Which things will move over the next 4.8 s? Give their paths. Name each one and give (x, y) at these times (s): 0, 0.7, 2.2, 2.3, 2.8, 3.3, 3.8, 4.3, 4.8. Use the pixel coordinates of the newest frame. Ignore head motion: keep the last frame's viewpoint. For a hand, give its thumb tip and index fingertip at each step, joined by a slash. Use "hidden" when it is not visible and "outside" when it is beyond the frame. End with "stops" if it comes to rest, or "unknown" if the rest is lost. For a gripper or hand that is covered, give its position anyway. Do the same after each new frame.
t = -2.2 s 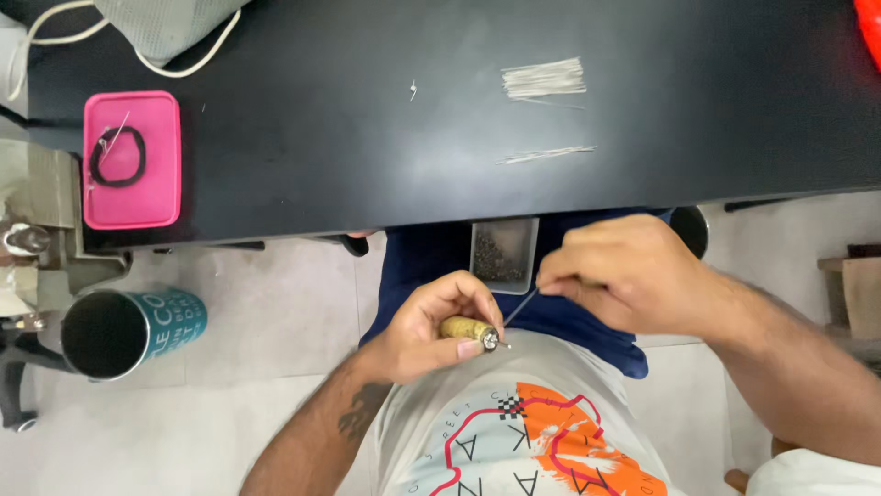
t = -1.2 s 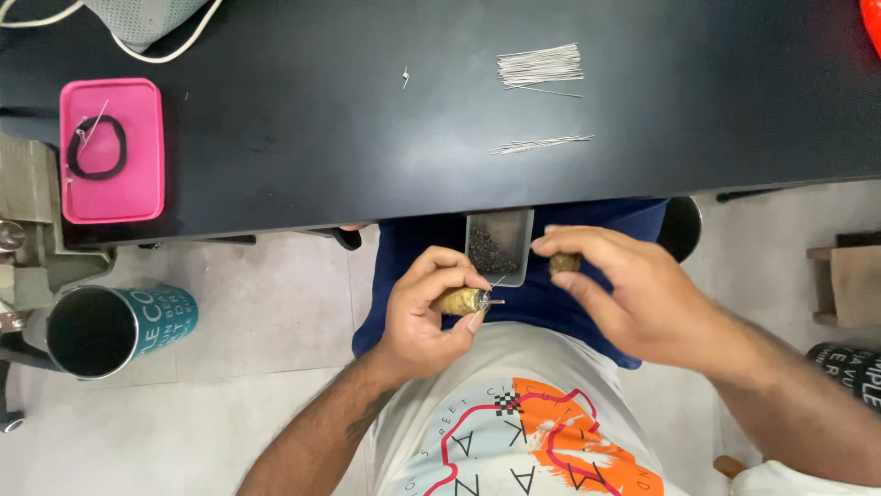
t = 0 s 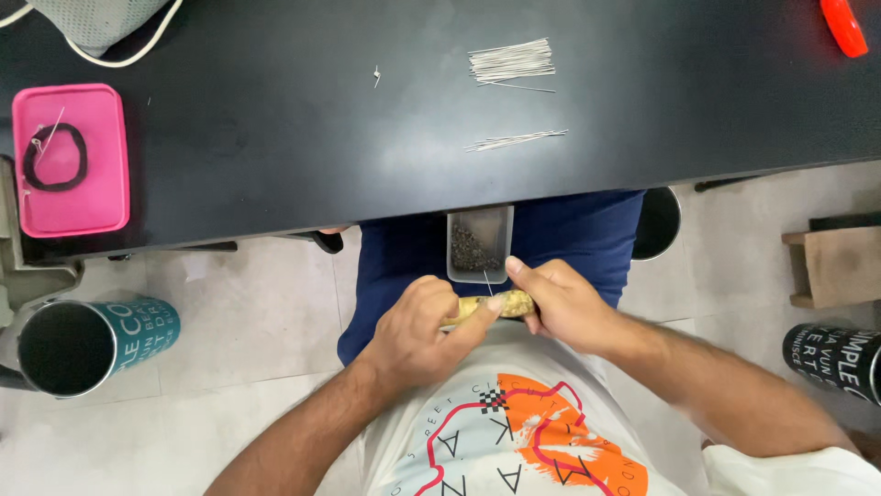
wooden winding tool with metal pin: (465, 309) hidden (470, 297) (474, 294) (465, 273) (463, 306) (460, 326) (453, 311) (455, 296)
short yellowish wooden handle: (516, 303) (498, 286) (512, 271) (529, 255) (563, 140) (576, 180) (563, 219) (549, 258) (524, 285)
thin silver wire: (487, 285) (479, 302) (489, 285) (493, 281) hidden hidden hidden hidden hidden
thin silver wire: hidden hidden hidden hidden hidden hidden (495, 322) (492, 285) (494, 281)
left hand: (479, 324)/(492, 307) (462, 281)/(474, 272) (488, 292)/(479, 255) (487, 293)/(483, 270) (478, 276)/(474, 236) (461, 301)/(469, 275) (477, 343)/(487, 310) (474, 324)/(478, 295) (480, 301)/(479, 280)
right hand: (505, 257)/(531, 330) (481, 326)/(488, 271) (508, 277)/(502, 257) (530, 260)/(518, 238) (533, 147)/(531, 128) (531, 179)/(533, 177) (519, 314)/(507, 313) (529, 281)/(515, 247) (523, 304)/(531, 283)

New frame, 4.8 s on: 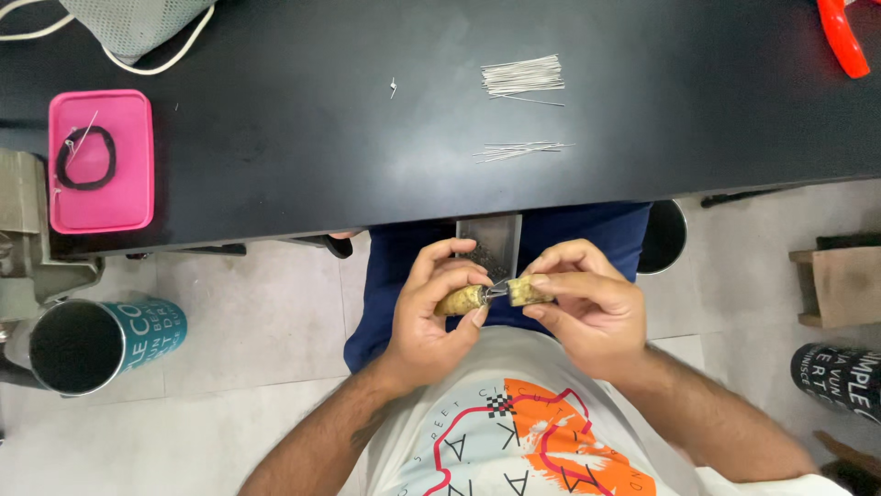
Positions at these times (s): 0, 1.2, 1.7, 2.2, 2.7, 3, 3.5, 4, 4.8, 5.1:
wooden winding tool with metal pin: (461, 299) hidden hidden hidden hidden (478, 300) (470, 274) (470, 296) (465, 325) (457, 305)
short yellowish wooden handle: (529, 289) (507, 297) (505, 288) (504, 285) (511, 294) (516, 282) (582, 212) (574, 149) (558, 235) (551, 269)
thin silver wire: (500, 285) (496, 309) (489, 311) (487, 292) (492, 290) (496, 288) hidden hidden hidden hidden
thin silver wire: hidden hidden hidden hidden hidden hidden hidden (511, 155) (501, 322) (494, 288)
left hand: (486, 304)/(485, 284) (477, 294)/(497, 273) (475, 280)/(481, 270) (474, 278)/(487, 256) (474, 281)/(505, 256) (489, 296)/(486, 258) (481, 271)/(474, 228) (482, 302)/(487, 272) (482, 344)/(491, 319) (478, 316)/(479, 289)
right hand: (527, 309)/(536, 288) (512, 299)/(513, 295) (507, 296)/(511, 276) (508, 295)/(511, 277) (511, 263)/(525, 308) (511, 287)/(512, 271) (546, 221)/(540, 201) (549, 145)/(546, 144) (513, 310)/(517, 310) (548, 279)/(534, 262)

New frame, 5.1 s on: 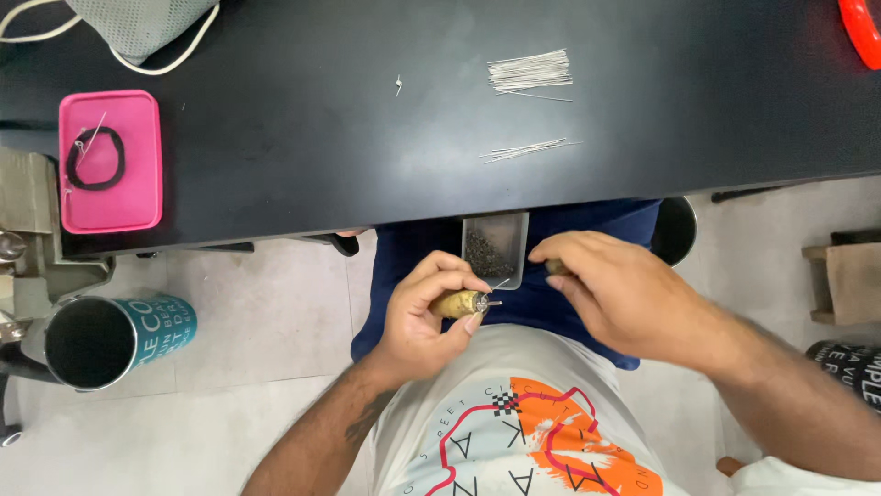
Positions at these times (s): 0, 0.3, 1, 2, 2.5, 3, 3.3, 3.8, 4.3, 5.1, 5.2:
wooden winding tool with metal pin: (461, 303) (466, 300) (477, 311) hidden hidden hidden (481, 299) (473, 296) (466, 292) (469, 331) (469, 326)
short yellowish wooden handle: (556, 266) (545, 290) (526, 315) (508, 287) (507, 286) (509, 294) (516, 288) (593, 233) (573, 145) (558, 221) (556, 232)
thin silver wire: (498, 285) (498, 290) (509, 287) (494, 310) (490, 298) hidden hidden hidden hidden hidden hidden
thin silver wire: hidden hidden hidden hidden hidden hidden hidden hidden (514, 155) (508, 326) (507, 323)
left hand: (482, 313)/(483, 286) (488, 309)/(489, 286) (498, 322)/(499, 297) (478, 280)/(487, 270) (476, 282)/(487, 268) (481, 288)/(496, 254) (487, 290)/(488, 248) (488, 266)/(488, 249) (485, 295)/(482, 268) (484, 347)/(498, 318) (484, 343)/(495, 317)
right hand: (553, 276)/(539, 259) (543, 307)/(551, 285) (531, 279)/(546, 329) (515, 294)/(519, 281) (510, 297)/(518, 280) (514, 274)/(527, 298) (512, 291)/(515, 282) (569, 242)/(555, 227) (546, 142)/(546, 140) (517, 310)/(518, 310) (521, 312)/(519, 310)

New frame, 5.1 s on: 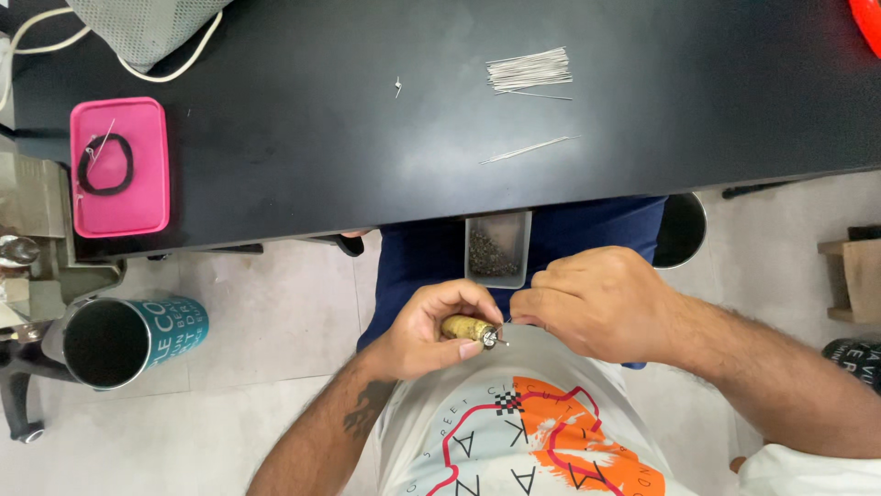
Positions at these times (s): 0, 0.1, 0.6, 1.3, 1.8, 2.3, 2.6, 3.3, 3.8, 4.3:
wooden winding tool with metal pin: (469, 329) (469, 324) (462, 301) (475, 311) hidden hidden hidden hidden (479, 298) (476, 266)
short yellowish wooden handle: (557, 219) (555, 230) (543, 288) (516, 320) (514, 305) (512, 291) (517, 293) (511, 283) (516, 282) (591, 219)
thin silver wire: (507, 324) (506, 321) (491, 291) (497, 315) (496, 313) (495, 310) hidden hidden hidden hidden
left hand: (484, 345)/(498, 317) (483, 341)/(495, 315) (484, 309)/(483, 287) (496, 325)/(495, 300) (479, 302)/(494, 290) (478, 286)/(487, 281) (477, 294)/(510, 265) (470, 281)/(491, 271) (491, 294)/(483, 260) (487, 267)/(483, 239)
right hand: (516, 308)/(517, 308) (520, 309)/(517, 308) (531, 306)/(536, 290) (521, 325)/(522, 320) (502, 330)/(503, 274) (501, 320)/(496, 261) (517, 265)/(534, 309) (501, 315)/(506, 267) (511, 291)/(513, 276) (553, 225)/(546, 209)

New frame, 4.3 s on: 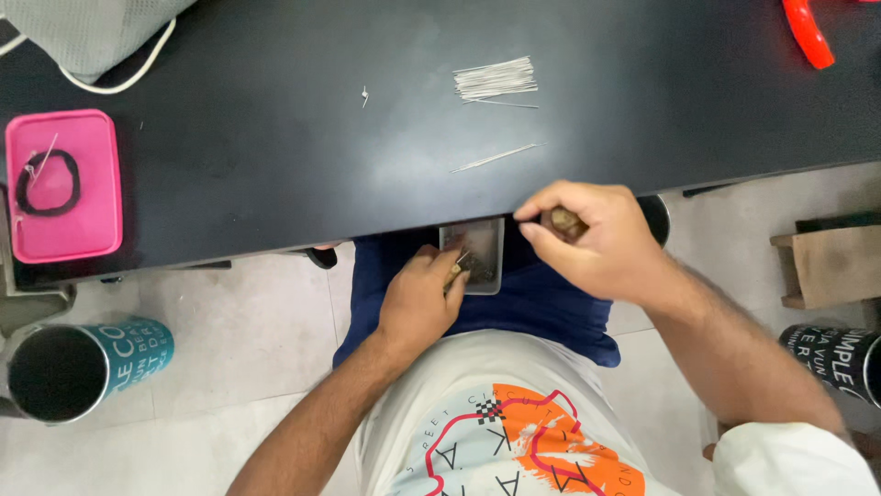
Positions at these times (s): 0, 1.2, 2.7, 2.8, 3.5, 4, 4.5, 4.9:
wooden winding tool with metal pin: (453, 273) (444, 347) (455, 314) (457, 315) hidden hidden hidden (461, 301)
short yellowish wooden handle: (563, 222) hidden (503, 317) (509, 313) (495, 304) (495, 297) (494, 294) (499, 299)
thin silver wire: hidden (480, 332) (477, 334) (484, 282) hidden hidden hidden hidden
left hand: (464, 272)/(459, 246) (454, 371)/(472, 327) (478, 326)/(475, 298) (479, 328)/(473, 307) (460, 306)/(482, 283) (461, 299)/(480, 277) (459, 294)/(477, 284) (458, 293)/(490, 271)
right hand: (527, 229)/(519, 214) (488, 315)/(487, 312) (496, 333)/(523, 313) (510, 271)/(535, 334) (494, 277)/(508, 318) (496, 273)/(513, 307) (496, 271)/(504, 299) (491, 273)/(506, 317)

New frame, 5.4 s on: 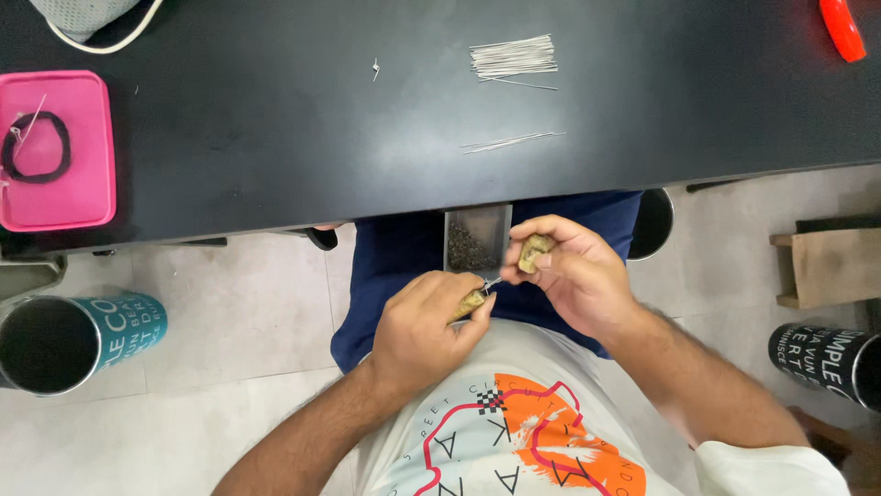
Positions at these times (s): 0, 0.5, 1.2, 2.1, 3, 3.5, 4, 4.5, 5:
wooden winding tool with metal pin: (469, 300) (459, 257) (445, 317) (442, 292) (460, 305) hidden hidden hidden hidden
short yellowish wooden handle: (535, 254) (570, 158) hidden (537, 271) (509, 310) (496, 290) (496, 287) (494, 282) (495, 280)
thin silver wire: hidden hidden (497, 298) (474, 273) (493, 285) (483, 304) (482, 304) (479, 299) hidden
left hand: (487, 296)/(481, 283) (475, 256)/(469, 212) (457, 329)/(467, 302) (461, 300)/(464, 277) (483, 316)/(481, 289) (465, 285)/(476, 273) (463, 282)/(476, 271) stops
right hand: (534, 260)/(515, 234) (531, 157)/(533, 139) (516, 270)/(517, 272) (531, 283)/(524, 274) (514, 280)/(535, 319) (500, 296)/(497, 280) (501, 295)/(497, 276) (498, 293)/(500, 272) (495, 292)/(496, 268)

